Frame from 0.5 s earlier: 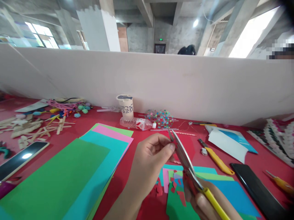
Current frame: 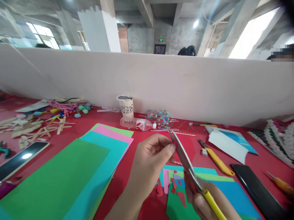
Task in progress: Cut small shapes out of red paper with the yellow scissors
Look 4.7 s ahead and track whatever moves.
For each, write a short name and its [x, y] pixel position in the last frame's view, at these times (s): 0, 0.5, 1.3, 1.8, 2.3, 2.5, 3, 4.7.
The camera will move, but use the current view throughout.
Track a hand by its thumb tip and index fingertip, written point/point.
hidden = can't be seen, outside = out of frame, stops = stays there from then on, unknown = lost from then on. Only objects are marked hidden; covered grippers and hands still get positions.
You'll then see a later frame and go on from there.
yellow-handled scissors: hidden [205, 173] [220, 186] [213, 181] [214, 180] [211, 180] [211, 181] [203, 179]
small red paper cutout: [175, 147] [177, 149] [143, 163] [149, 159] stops
red paper scraps: [172, 188] [172, 188] [172, 188] [172, 188] [169, 192] [169, 195] [153, 196] [175, 184]
left hand: [174, 145]/[175, 148] [176, 147]/[174, 151] [148, 167]/[146, 161] [148, 165]/[146, 158] [160, 188]/[165, 178] [154, 202]/[162, 201] [143, 203]/[152, 197] [174, 183]/[179, 175]

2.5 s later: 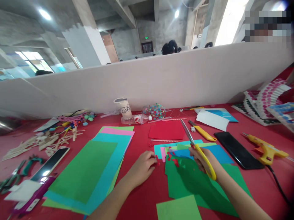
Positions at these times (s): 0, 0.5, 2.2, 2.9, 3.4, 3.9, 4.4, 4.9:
yellow-handled scissors: [195, 146] [195, 147] [190, 147] [188, 149] [188, 149] [188, 149] [189, 148] [212, 118]
small light green paper sheet: [178, 209] [178, 209] [178, 209] [178, 209] [178, 209] [185, 213] [176, 174] [178, 131]
red paper scraps: [163, 159] [152, 163] [167, 153] [144, 164] [135, 170] [135, 170] [135, 170] hidden
left hand: [154, 168]/[160, 166] [146, 169]/[153, 165] [167, 153]/[171, 148] [146, 160]/[147, 154] [160, 157]/[155, 144] outside/[171, 186] [170, 173]/[171, 170] [167, 133]/[167, 131]
right hand: [187, 151]/[186, 151] [187, 151]/[186, 151] [184, 152]/[183, 150] [183, 156]/[182, 155] unknown

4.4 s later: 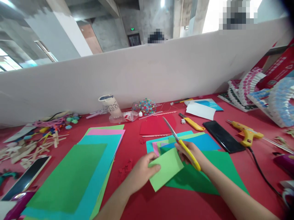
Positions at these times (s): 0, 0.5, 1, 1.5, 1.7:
yellow-handled scissors: [180, 141] [198, 109] [189, 116] [182, 119] [170, 134]
small light green paper sheet: [166, 169] [165, 127] [161, 128] [140, 110] [131, 107]
left hand: [161, 169]/[162, 165] [154, 129]/[155, 126] [150, 127]/[151, 125] [138, 117]/[138, 116] [129, 115]/[128, 112]
right hand: [173, 148]/[172, 148] [182, 119]/[189, 124] [178, 125]/[185, 133] [176, 127]/[180, 135] [168, 144]/[174, 145]

